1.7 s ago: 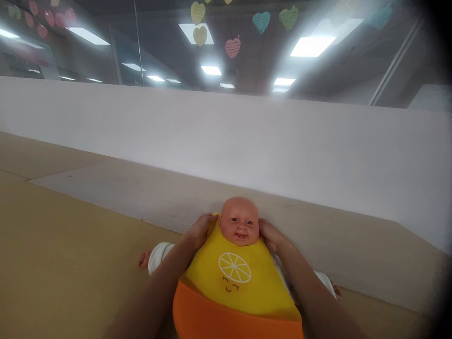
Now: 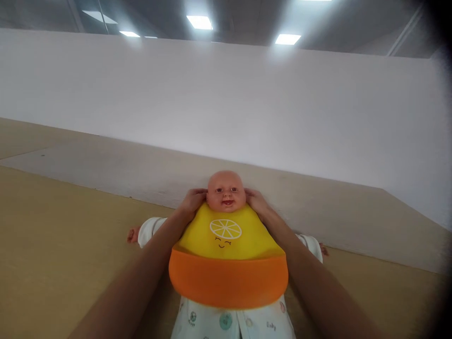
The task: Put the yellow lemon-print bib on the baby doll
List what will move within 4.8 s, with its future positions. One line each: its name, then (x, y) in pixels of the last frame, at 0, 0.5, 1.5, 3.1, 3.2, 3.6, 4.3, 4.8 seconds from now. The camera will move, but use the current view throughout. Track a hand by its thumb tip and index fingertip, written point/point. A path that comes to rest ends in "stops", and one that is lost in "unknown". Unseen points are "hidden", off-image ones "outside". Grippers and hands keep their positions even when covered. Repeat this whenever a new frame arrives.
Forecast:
yellow lemon-print bib with orange pocket: (227, 252) (227, 250) (224, 242) hidden (224, 255) (224, 252) (223, 246) (220, 250)
baby doll in white pajamas: (228, 273) (229, 273) (225, 304) stops
left hand: (212, 197)/(216, 195) (211, 198)/(213, 199) (190, 218)/(192, 210) unknown
right hand: (238, 197)/(232, 194) (237, 201)/(233, 200) (266, 220)/(258, 213) unknown

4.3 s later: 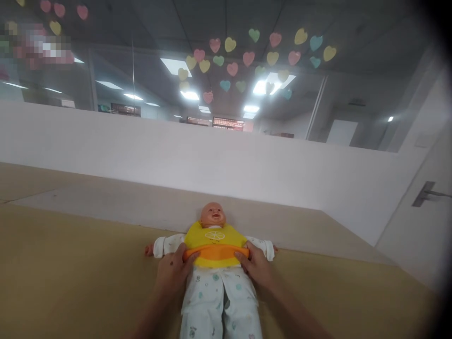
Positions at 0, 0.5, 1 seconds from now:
right hand: (237, 251)/(244, 257) (237, 252)/(243, 248) (235, 246)/(238, 247)

